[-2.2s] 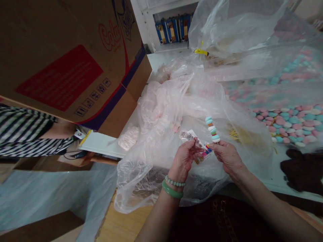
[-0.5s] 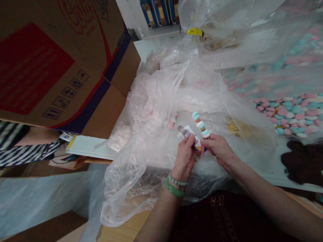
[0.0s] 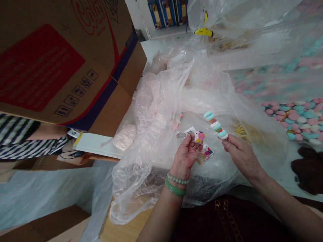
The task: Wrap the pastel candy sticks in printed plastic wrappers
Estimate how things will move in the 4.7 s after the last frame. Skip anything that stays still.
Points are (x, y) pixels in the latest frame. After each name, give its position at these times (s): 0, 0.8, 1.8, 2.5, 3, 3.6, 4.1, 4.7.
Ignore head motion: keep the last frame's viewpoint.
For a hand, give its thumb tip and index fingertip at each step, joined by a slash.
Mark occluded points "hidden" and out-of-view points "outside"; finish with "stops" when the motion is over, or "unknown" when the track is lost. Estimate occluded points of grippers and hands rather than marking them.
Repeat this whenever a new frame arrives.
blue and white candy stick: (216, 126) (215, 142) (207, 150) (208, 148) (206, 148) (202, 147) (202, 148) (200, 148)
left hand: (190, 136)/(193, 136) (188, 135)/(189, 134) (193, 136)/(192, 136) (195, 137)/(194, 138) (195, 136)/(194, 136) (194, 136)/(201, 137) (193, 133)/(202, 140) (191, 136)/(192, 131)
right hand: (222, 142)/(223, 149) (228, 156)/(222, 152) (218, 163)/(226, 175) (221, 161)/(219, 165) (219, 160)/(217, 163) (212, 164)/(209, 165) (208, 162)/(208, 168) (208, 159)/(212, 169)

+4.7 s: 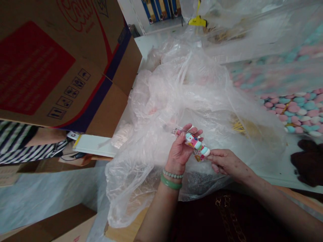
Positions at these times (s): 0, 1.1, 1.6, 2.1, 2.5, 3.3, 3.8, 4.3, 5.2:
blue and white candy stick: (198, 145) (196, 140) (193, 136) (191, 135) (187, 134) (190, 132) (189, 133) (190, 133) (201, 125)
printed plastic wrapper: (185, 135) (188, 136) (191, 135) (193, 137) (189, 136) (192, 134) (191, 135) (192, 134) (201, 127)
left hand: (188, 133)/(190, 128) (193, 130)/(197, 136) (194, 132)/(202, 138) (194, 131)/(198, 133) (199, 132)/(198, 133) (206, 138)/(207, 148) (201, 135)/(205, 140) (208, 139)/(212, 135) (201, 138)/(199, 144)
right hand: (207, 156)/(211, 166) (211, 151)/(211, 154) (204, 151)/(205, 156) (203, 147)/(208, 155) (207, 149)/(207, 154) (212, 147)/(203, 143) (208, 152)/(201, 145) (207, 143)/(208, 146) (298, 134)/(295, 129)

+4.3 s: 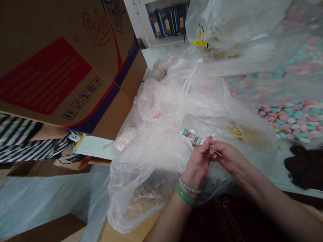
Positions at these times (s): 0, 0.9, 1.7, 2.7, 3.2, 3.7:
blue and white candy stick: (192, 137) (202, 129) (208, 132) (216, 134) (236, 150) hidden
printed plastic wrapper: (194, 138) (202, 131) (208, 134) (216, 136) (235, 151) hidden
gold twist tie: hidden (293, 134) (291, 138) (211, 146) hidden hidden
left hand: (209, 142)/(212, 140) (202, 142)/(200, 148) (207, 145)/(206, 151) (216, 147)/(214, 155) (224, 157)/(223, 161) (215, 160)/(215, 166)
right hand: (208, 146)/(208, 149) (286, 138)/(284, 134) (308, 145)/(302, 143) (218, 149)/(215, 151) (221, 161)/(215, 153) (222, 160)/(219, 168)

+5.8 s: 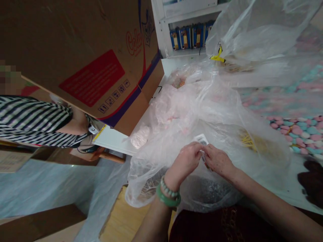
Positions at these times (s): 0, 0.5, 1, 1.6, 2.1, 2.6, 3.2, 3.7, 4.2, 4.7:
pink and blue candy stick: hidden hidden hidden (205, 131) (208, 134) (214, 136) (210, 143) (209, 144) (208, 148) (212, 145)
stack of printed wrappers: (202, 143) (205, 147) (207, 144) (213, 151) stops
blue marshmallow piece: hidden hidden hidden hidden hidden (194, 119) hidden hidden hidden (205, 137)
left hand: (202, 153)/(208, 152) (185, 136)/(185, 138) (185, 136)/(184, 139) (198, 135)/(199, 138) unknown
right hand: (206, 155)/(203, 154) (209, 159)/(206, 161) (204, 156)/(201, 159) (208, 138)/(208, 144) (213, 142)/(214, 147) (221, 144)/(220, 150) (220, 151)/(217, 157) (219, 153)/(216, 158) (213, 151)/(212, 159) (221, 152)/(219, 159)

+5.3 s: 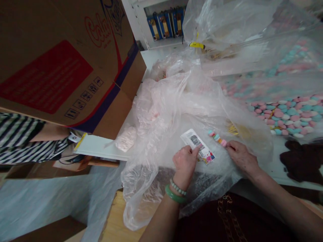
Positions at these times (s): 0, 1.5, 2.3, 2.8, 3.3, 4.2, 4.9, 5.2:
pink and blue candy stick: (218, 138) (314, 108) outside (322, 110) (268, 116) (201, 131) (201, 135) (209, 130)
printed plastic wrapper: (199, 146) (276, 129) outside (289, 123) (250, 133) (188, 143) (193, 148) (200, 144)
blue marshmallow piece: (211, 133) (321, 79) outside outside (264, 98) (197, 120) (195, 124) (205, 119)
left hand: (199, 148)/(194, 155) (268, 173)/(260, 179) (295, 172)/(295, 171) unknown
right hand: (228, 144)/(227, 150) (280, 137)/(285, 136) outside (294, 131)/(298, 131) (256, 137)/(252, 132) (195, 148)/(196, 144) (198, 149)/(197, 144) (204, 144)/(207, 144)

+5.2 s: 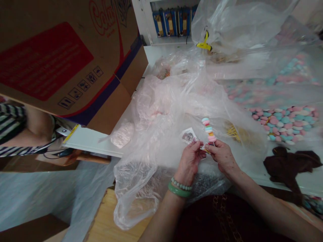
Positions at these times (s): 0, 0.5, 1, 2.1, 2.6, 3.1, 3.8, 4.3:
pink and blue candy stick: (209, 131) (216, 139) (215, 130) (211, 134) (202, 140) (216, 147) (211, 151) (210, 150)
printed plastic wrapper: (199, 145) (189, 137) (202, 140) (198, 143) (196, 142) (194, 140) (192, 138) (187, 136)
blue marshmallow piece: (205, 120) (209, 129) (209, 117) (207, 123) (194, 130) (207, 138) (202, 144) (202, 143)
left hand: (201, 143)/(201, 144) (188, 136)/(191, 137) (197, 138)/(201, 140) (201, 140)/(202, 140) (203, 141)/(202, 140) unknown
right hand: (203, 145)/(205, 145) (221, 153)/(222, 159) (213, 143)/(211, 144) (207, 148)/(208, 152) (205, 150)/(202, 153) (225, 160)/(221, 160) (223, 161)/(221, 167) (223, 162)/(221, 168)

